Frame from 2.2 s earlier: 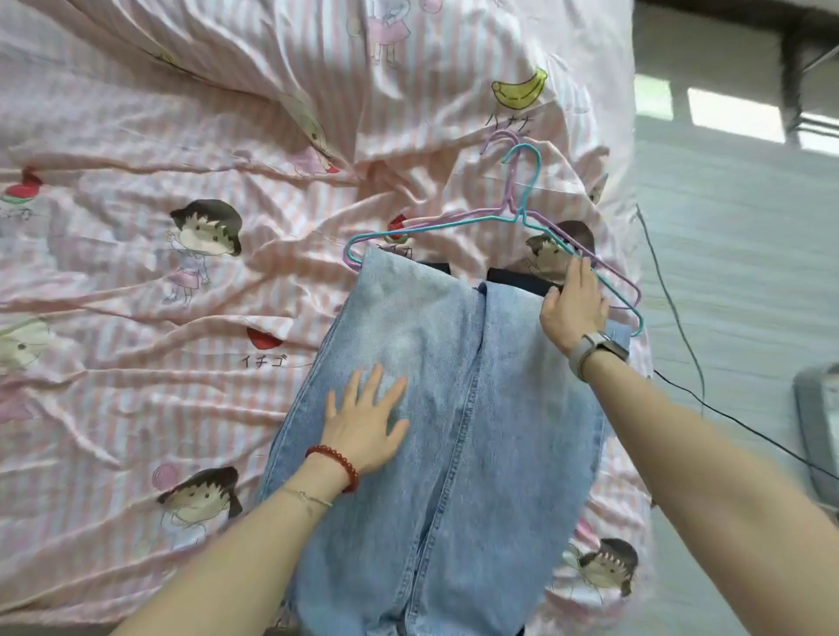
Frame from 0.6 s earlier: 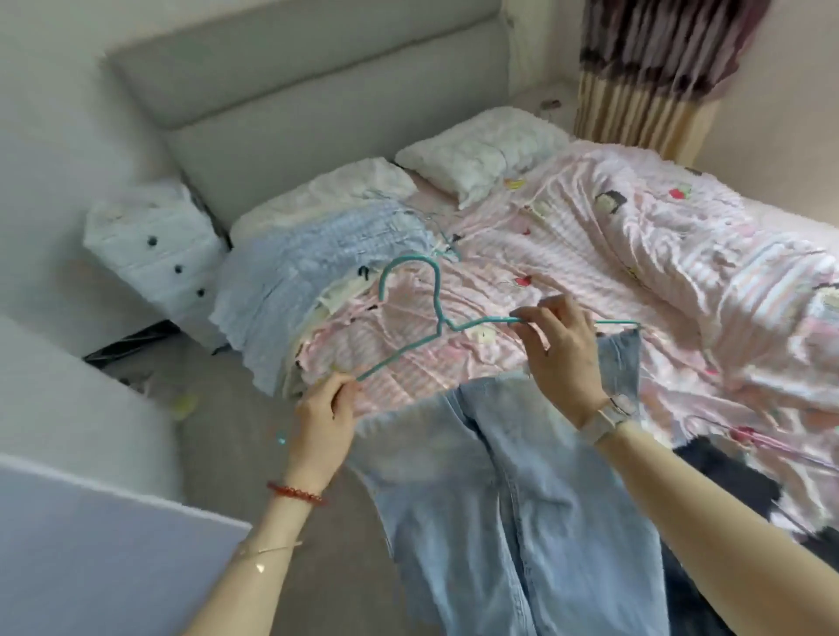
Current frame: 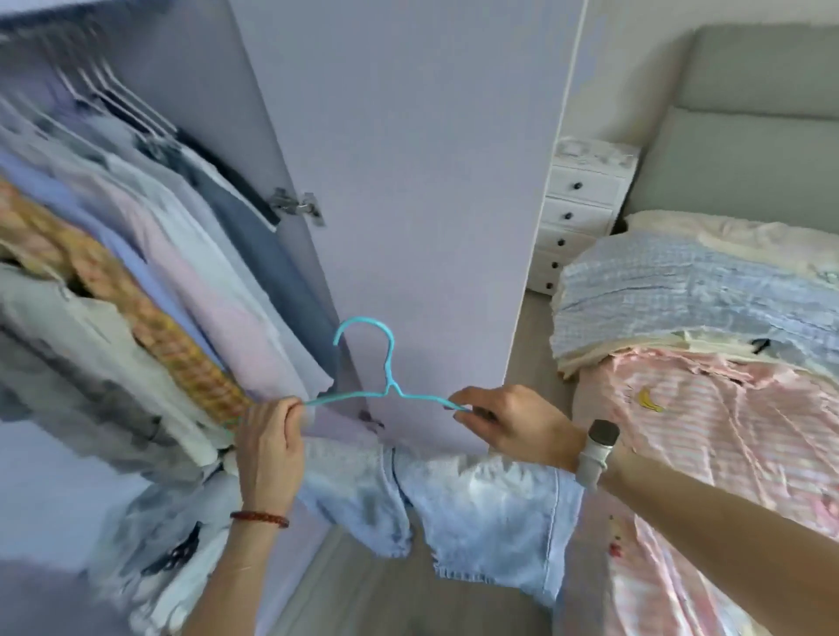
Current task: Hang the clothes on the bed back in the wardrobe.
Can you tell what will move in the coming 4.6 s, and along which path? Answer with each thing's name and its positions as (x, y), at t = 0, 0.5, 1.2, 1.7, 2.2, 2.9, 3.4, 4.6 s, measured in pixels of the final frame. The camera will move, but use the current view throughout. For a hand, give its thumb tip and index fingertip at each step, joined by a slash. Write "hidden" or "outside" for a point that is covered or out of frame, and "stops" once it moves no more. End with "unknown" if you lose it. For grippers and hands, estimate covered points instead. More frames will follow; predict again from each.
light blue jeans on teal hanger: (439, 498) (211, 491) (41, 534) outside outside outside stops
left hand: (292, 404)/(300, 408) (26, 400)/(60, 388) outside outside outside (140, 421)/(137, 407) (570, 476)/(556, 467) outside
right hand: (454, 407)/(442, 398) (150, 412)/(150, 412) outside outside outside (247, 375)/(242, 358) (691, 553)/(679, 536) outside

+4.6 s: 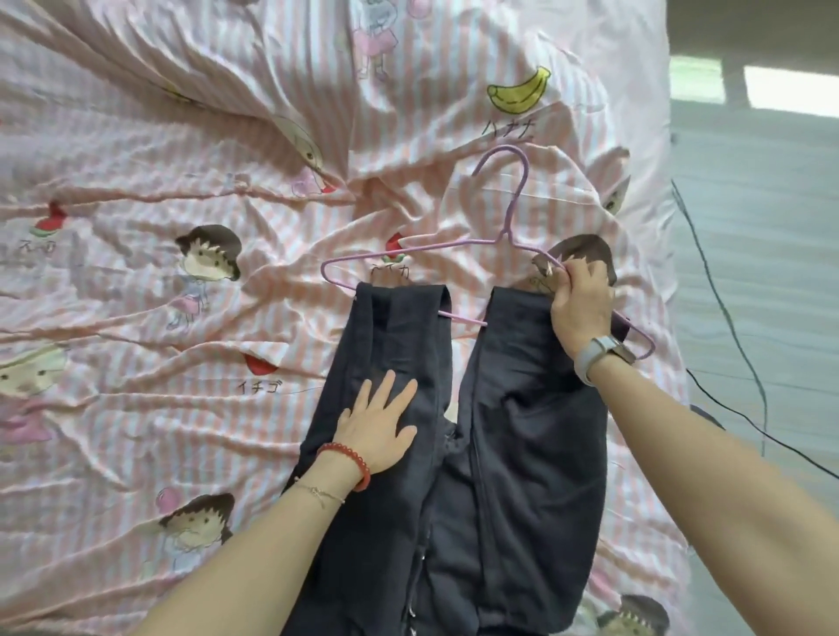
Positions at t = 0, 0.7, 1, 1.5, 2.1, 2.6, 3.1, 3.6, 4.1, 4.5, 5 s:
black trousers on pink hanger: (459, 452) (435, 457) (266, 588) hidden hidden hidden hidden hidden hidden hidden hidden
left hand: (412, 422)/(415, 376) (335, 312)/(336, 312) (49, 459)/(70, 422) unknown
right hand: (561, 267)/(562, 273) (502, 140)/(499, 146) outside/(70, 99) unknown

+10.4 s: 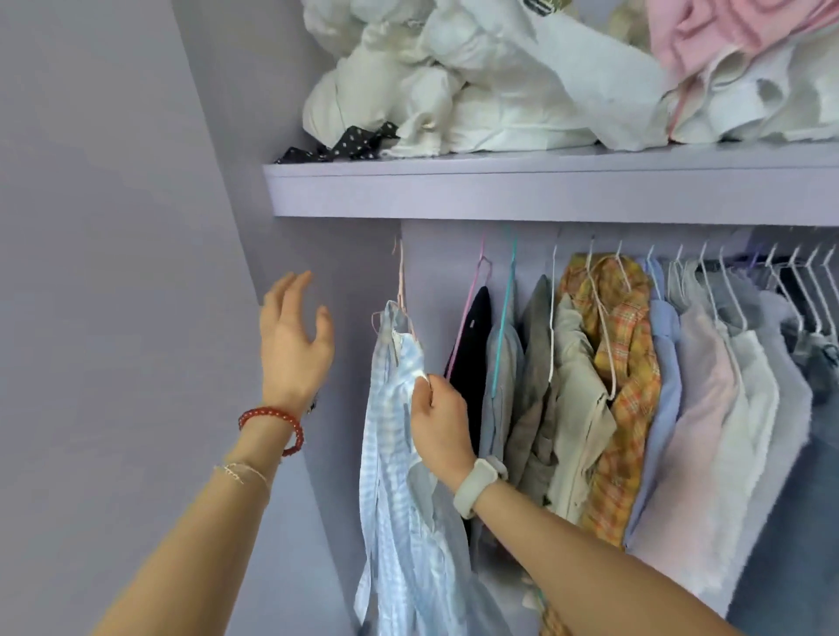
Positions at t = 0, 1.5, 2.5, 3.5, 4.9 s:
blue gingham dress on hanger: (409, 492) (347, 326) stops
left hand: (320, 306)/(308, 272) (557, 469)/(570, 434) unknown
right hand: (419, 378)/(425, 408) (687, 514)/(696, 500) unknown

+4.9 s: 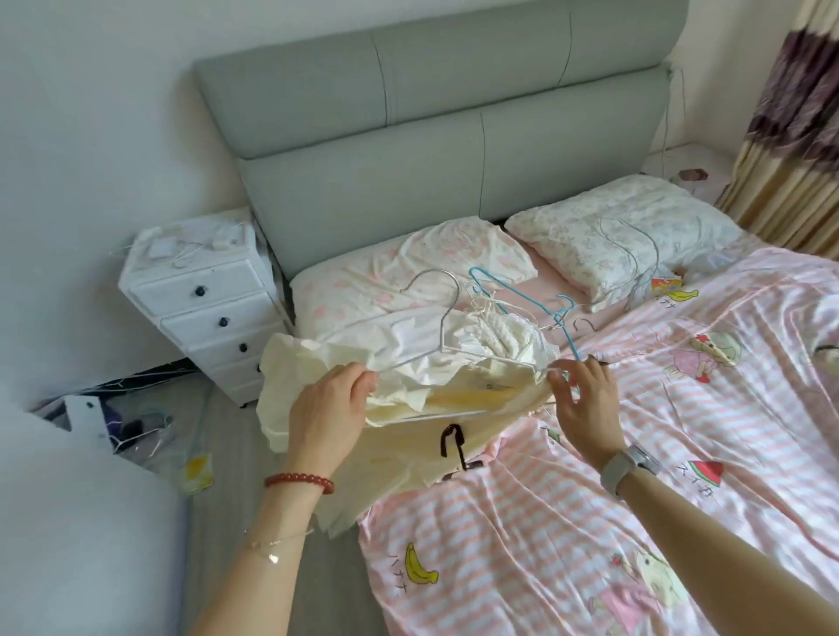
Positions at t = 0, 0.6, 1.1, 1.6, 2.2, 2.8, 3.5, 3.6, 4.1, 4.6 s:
cream dress with black bows on hanger: (406, 426) outside hidden hidden hidden hidden hidden hidden hidden hidden
left hand: (364, 370)/(371, 384) outside unknown
right hand: (554, 367)/(548, 370) outside unknown

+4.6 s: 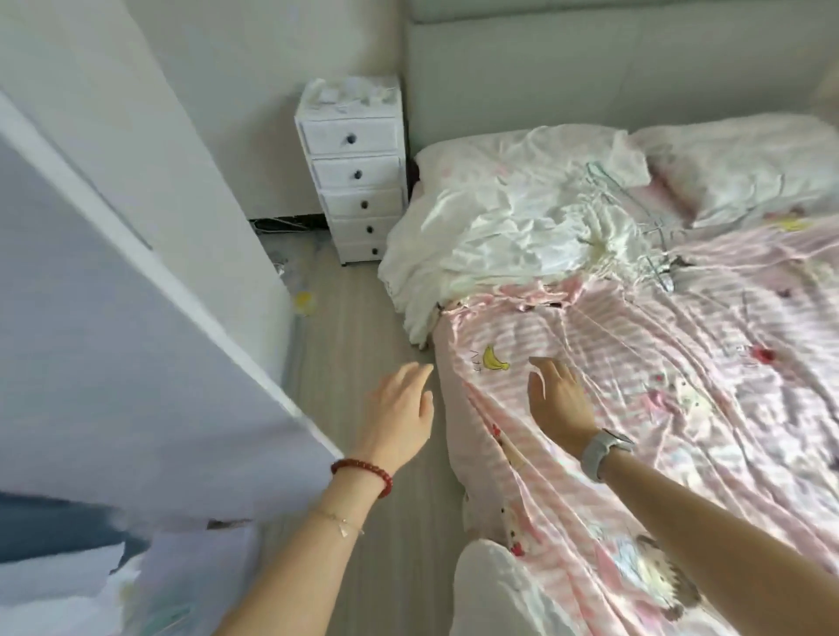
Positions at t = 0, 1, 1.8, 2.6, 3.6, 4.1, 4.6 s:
white strappy dress on hanger: (505, 243) (505, 243) (573, 205) (584, 191) (509, 341) (431, 465) (273, 582)
left hand: (425, 384)/(427, 354) (561, 311)/(552, 304) (555, 289)/(554, 284) (581, 182)/(575, 178) (395, 253)/(401, 272) (11, 415)/(95, 421) unknown
right hand: (533, 376)/(532, 358) (651, 258)/(641, 264) (654, 241)/(650, 249) (680, 226)/(671, 237) (661, 132)/(627, 137) (482, 186)/(456, 159) unknown

